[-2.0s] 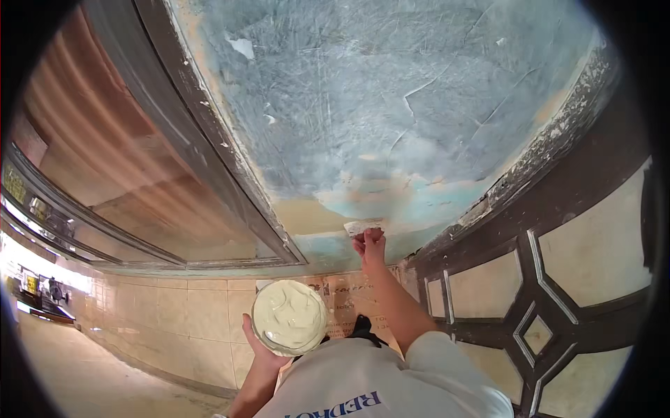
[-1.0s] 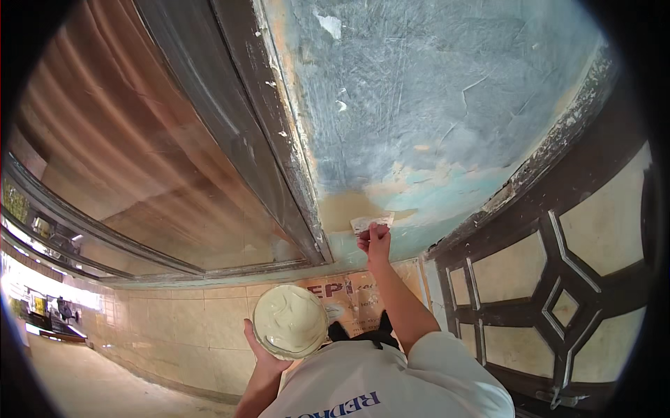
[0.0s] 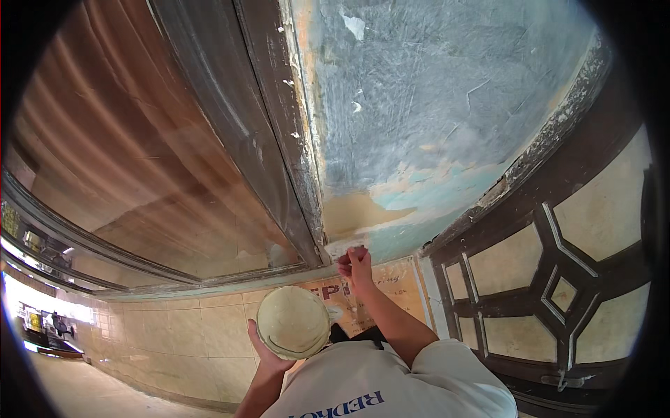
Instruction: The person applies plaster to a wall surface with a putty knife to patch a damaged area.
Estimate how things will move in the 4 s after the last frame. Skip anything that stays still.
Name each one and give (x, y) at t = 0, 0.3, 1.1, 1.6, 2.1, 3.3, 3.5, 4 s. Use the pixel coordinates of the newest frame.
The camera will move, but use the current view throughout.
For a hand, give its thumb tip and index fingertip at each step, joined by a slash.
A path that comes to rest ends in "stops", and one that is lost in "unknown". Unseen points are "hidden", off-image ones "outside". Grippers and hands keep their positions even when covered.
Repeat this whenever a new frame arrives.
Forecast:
red putty knife: (345, 249) (343, 215) (350, 236) (348, 227) (343, 231) (346, 209) (362, 226) (343, 209)
right hand: (350, 248)/(352, 252) (345, 216)/(347, 220) (350, 238)/(353, 240) (351, 229)/(353, 232) (344, 233)/(347, 236) (354, 209)/(368, 209) (369, 228)/(377, 228) (346, 218)/(347, 221)

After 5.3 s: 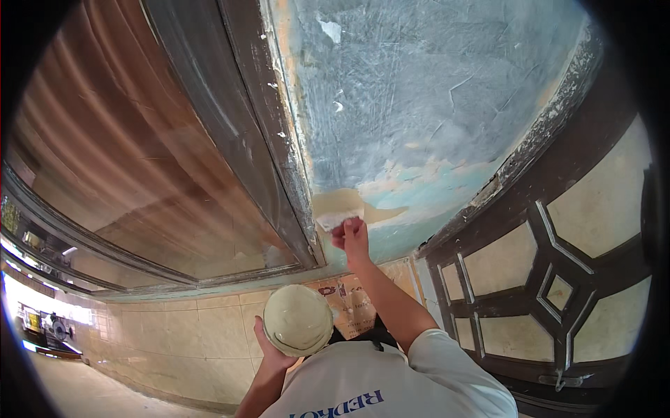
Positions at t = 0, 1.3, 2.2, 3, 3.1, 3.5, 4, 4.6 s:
round tub of plaster: (298, 320) (328, 316) (325, 317) (329, 312) (333, 311) (347, 306) (371, 292) (391, 262)
red putty knife: (341, 218) (340, 235) (336, 224) (391, 231) (372, 233) (410, 223) (420, 222) (441, 219)
left hand: (255, 318)/(291, 301) (284, 321)/(317, 298) (280, 320)/(314, 297) (282, 314)/(320, 291) (288, 311)/(325, 290) (302, 308)/(336, 286) (329, 294)/(360, 272) (348, 266)/(377, 240)
right hand: (347, 221)/(347, 226) (347, 238)/(345, 243) (343, 226)/(344, 227) (400, 232)/(403, 233) (384, 235)/(388, 235) (414, 225)/(418, 228) (426, 221)/(430, 221) (451, 223)/(452, 215)

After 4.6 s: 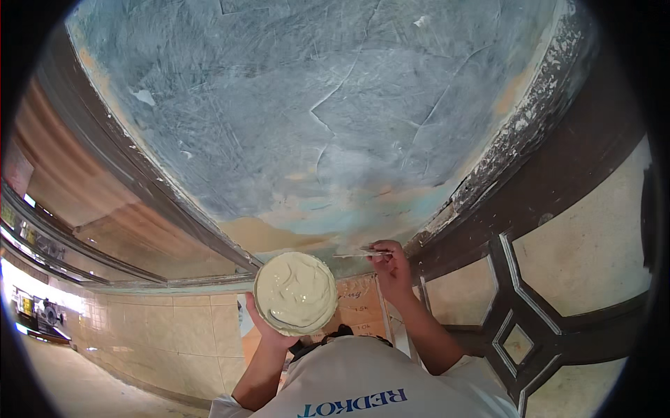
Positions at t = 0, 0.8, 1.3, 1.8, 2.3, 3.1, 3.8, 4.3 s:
round tub of plaster: (295, 294) (234, 296) (247, 310) (261, 319) (279, 326) (279, 322) (266, 308) hidden
red putty knife: (362, 253) (293, 258) (261, 246) (242, 260) (246, 276) (251, 292) (263, 287) (292, 269)
left hand: (246, 292)/(285, 269) (198, 332)/(219, 275) (191, 306)/(232, 277) (208, 298)/(258, 283) (225, 298)/(273, 287) (225, 301)/(273, 281) (213, 296)/(257, 273) unknown
right hand: (374, 258)/(376, 249) (309, 289)/(301, 289) (282, 275)/(280, 282) (272, 288)/(271, 295) (278, 296)/(276, 303) (271, 291)/(257, 275) (285, 277)/(276, 272) (332, 264)/(318, 260)

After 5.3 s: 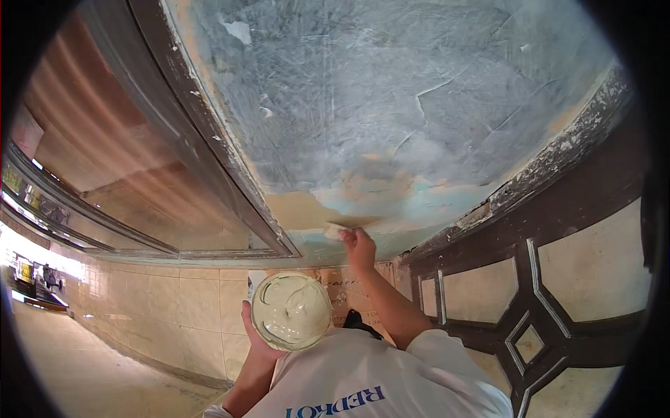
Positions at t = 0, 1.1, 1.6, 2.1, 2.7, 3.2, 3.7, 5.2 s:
red putty knife: (339, 232) (331, 244) (322, 243) (315, 228) (292, 209) (292, 206) (291, 209) (287, 244)
right hand: (347, 233)/(353, 235) (338, 245)/(335, 248) (326, 243)/(324, 247) (317, 233)/(319, 233) (296, 216)/(297, 219) (300, 215)/(299, 218) (298, 219)/(296, 222) (296, 245)/(301, 247)

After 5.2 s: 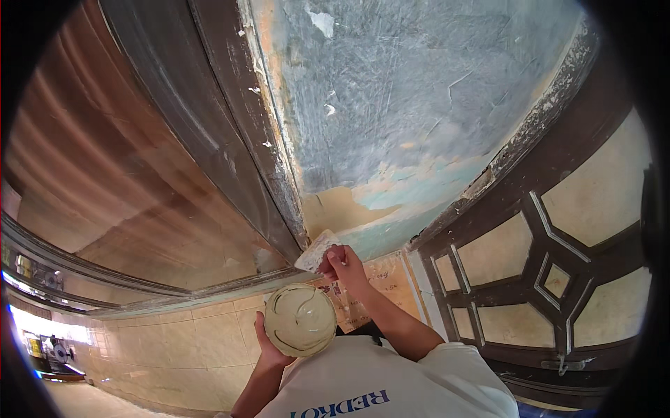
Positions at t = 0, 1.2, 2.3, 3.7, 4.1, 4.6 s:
round tub of plaster: (300, 320) (300, 322) hidden (302, 324) (316, 322) (332, 319)
red putty knife: (319, 253) (337, 250) (347, 249) (318, 222) (354, 243) (398, 228)
right hand: (330, 251)/(333, 253) (344, 249)/(343, 251) (354, 251)/(364, 249) (335, 226)/(334, 231) (361, 243)/(363, 246) (403, 229)/(408, 231)

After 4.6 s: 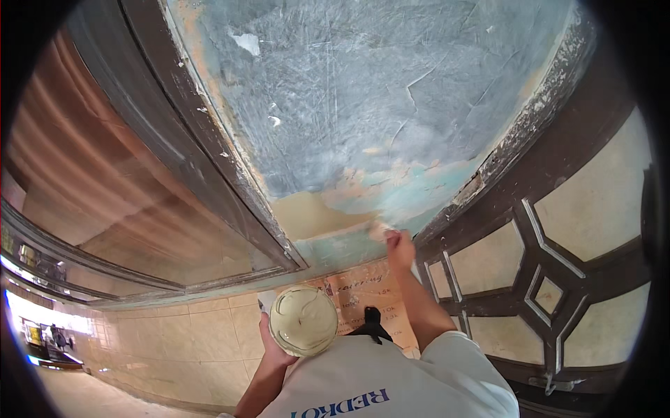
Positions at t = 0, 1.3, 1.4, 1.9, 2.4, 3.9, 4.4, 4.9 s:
round tub of plaster: (304, 320) (336, 312) (338, 311) (334, 315) (319, 324) (342, 313) (360, 299) (355, 275)
red putty knife: (382, 232) (368, 247) (359, 248) (371, 248) (336, 231) (387, 234) (398, 241) (420, 219)
left hand: (261, 311)/(298, 299) (293, 314)/(324, 295) (295, 314)/(326, 295) (293, 318)/(322, 298) (277, 327)/(307, 306) (302, 309)/(334, 289) (319, 302)/(348, 279) (308, 286)/(338, 254)
right hand: (388, 233)/(393, 236) (377, 245)/(385, 246) (366, 246)/(372, 246) (378, 252)/(384, 253) (339, 234)/(341, 237) (401, 229)/(405, 229) (406, 235)/(410, 236) (422, 220)/(428, 207)

